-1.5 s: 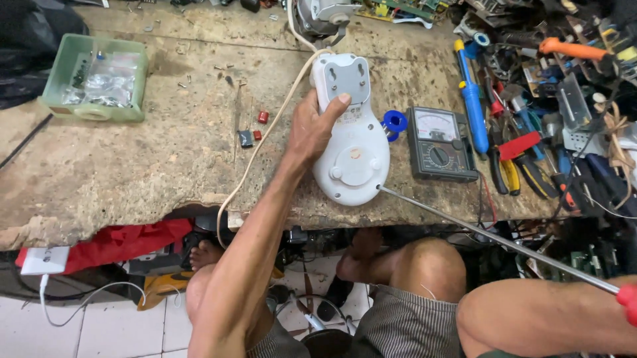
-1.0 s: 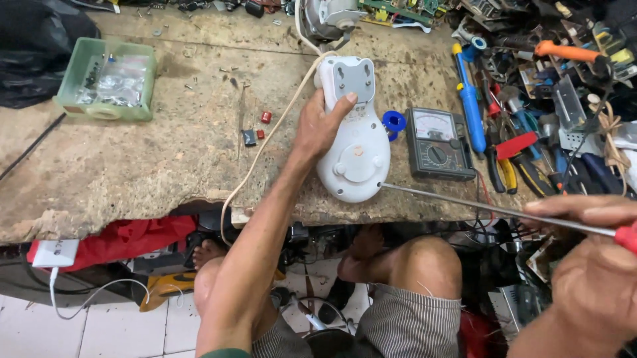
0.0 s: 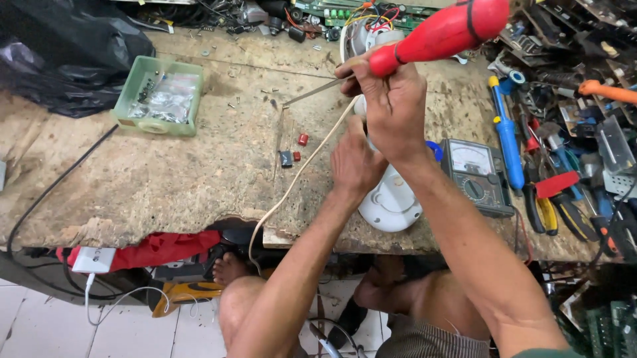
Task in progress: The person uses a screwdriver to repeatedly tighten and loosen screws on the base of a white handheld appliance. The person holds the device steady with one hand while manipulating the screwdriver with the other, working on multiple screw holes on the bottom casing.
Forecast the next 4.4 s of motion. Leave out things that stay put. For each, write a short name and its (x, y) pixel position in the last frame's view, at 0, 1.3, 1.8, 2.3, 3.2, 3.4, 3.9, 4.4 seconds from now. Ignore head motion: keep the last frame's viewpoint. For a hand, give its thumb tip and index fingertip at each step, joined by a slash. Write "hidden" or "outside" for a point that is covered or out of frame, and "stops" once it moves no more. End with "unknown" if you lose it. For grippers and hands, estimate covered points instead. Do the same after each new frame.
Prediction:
long red-handled screwdriver: (398, 55) (573, 145) (562, 157) (556, 165) (560, 167) stops
white plastic appliance base: (390, 169) (403, 158) stops
small metal screw: (284, 106) (388, 136) (394, 146) stops
left hand: (391, 134)/(368, 130) (416, 154)/(386, 127) (400, 139)/(396, 136) (395, 137)/(394, 136) (398, 138)/(396, 138) (396, 138)/(396, 137) stops
right hand: (357, 61)/(345, 70) outside outside outside outside outside outside outside

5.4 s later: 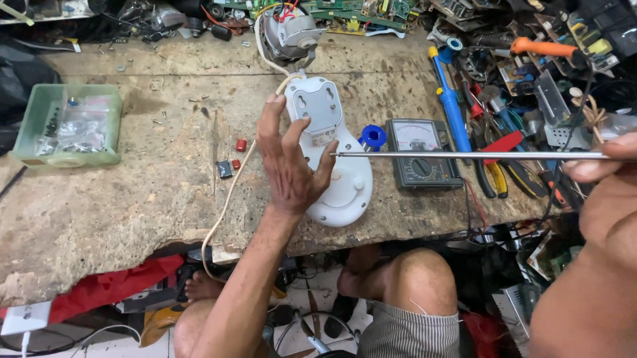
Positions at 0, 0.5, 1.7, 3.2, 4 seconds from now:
long red-handled screwdriver: (498, 155) (513, 148) (510, 145) (549, 105) (579, 85)
small metal screw: (333, 154) (355, 149) (351, 146) (350, 151) (354, 156)
left hand: (331, 140)/(305, 119) (310, 131)/(284, 105) (313, 127)/(284, 105) (314, 125)/(291, 115) (315, 128)/(312, 130)
right hand: outside/(608, 151) (633, 144)/(609, 129) (570, 143)/(564, 131) (491, 104)/(538, 93) (524, 90)/(548, 72)

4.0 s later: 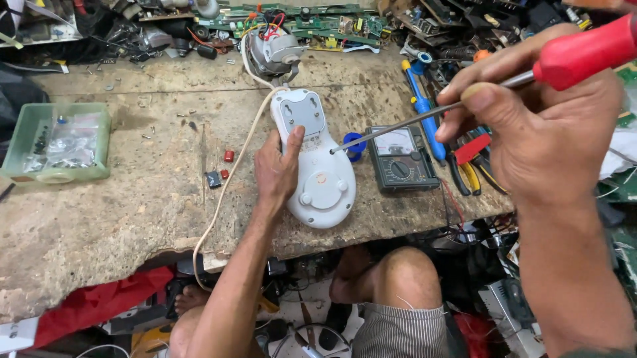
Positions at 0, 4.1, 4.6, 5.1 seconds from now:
long red-handled screwdriver: (508, 84) hidden hidden (350, 71)
left hand: (299, 135)/(296, 138) (315, 128)/(311, 142) (312, 127)/(311, 139) (315, 139)/(304, 133)

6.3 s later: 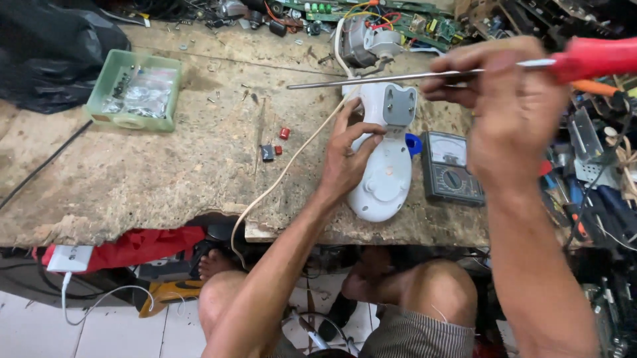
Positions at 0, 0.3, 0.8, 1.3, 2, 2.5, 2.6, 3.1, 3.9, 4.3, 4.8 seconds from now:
long red-handled screwdriver: (478, 72) (363, 47) (430, 43) (588, 107) (584, 140) (585, 142) (586, 142) (617, 150) (601, 157) (608, 157) (617, 148)
small metal screw: hidden (244, 88) (253, 85) (392, 110) (393, 138) (395, 141) (395, 141) (391, 148) (403, 150) (406, 149) (408, 149)
left hand: (378, 138)/(384, 131) (367, 141)/(369, 119) (376, 140)/(383, 133) (382, 144)/(370, 127) (377, 143)/(382, 133) (378, 145)/(383, 137) (378, 146)/(382, 137) (381, 150)/(381, 140) (385, 156)/(372, 125) stops
right hand: (496, 47)/(465, 62) (321, 50)/(311, 59) (377, 43)/(360, 56) outside outside outside outside (598, 145)/(581, 141) (588, 154)/(571, 147) (574, 153)/(558, 151) (530, 150)/(525, 141)

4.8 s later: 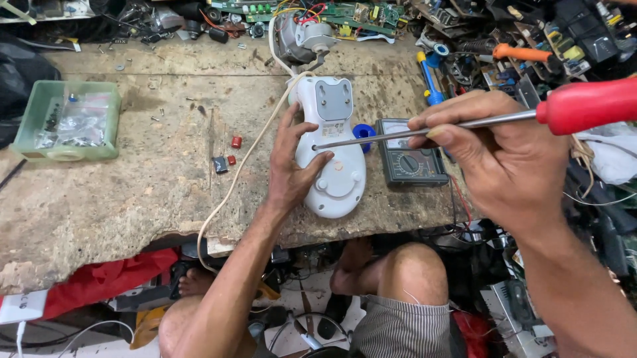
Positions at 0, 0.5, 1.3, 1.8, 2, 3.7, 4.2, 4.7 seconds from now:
long red-handled screwdriver: (508, 118) (494, 121) (492, 117) (489, 71) (480, 68) hidden hidden hidden
left hand: (329, 152)/(315, 125) (325, 153)/(325, 138) (319, 151)/(324, 135) (329, 158)/(298, 129) (326, 160)/(311, 136) (323, 159)/(312, 135) (323, 159)/(311, 134) (331, 159)/(317, 140)
right hand: (434, 131)/(431, 122) (415, 137)/(430, 118) (547, 143)/(601, 14) (626, 49)/(615, 4) outside unknown

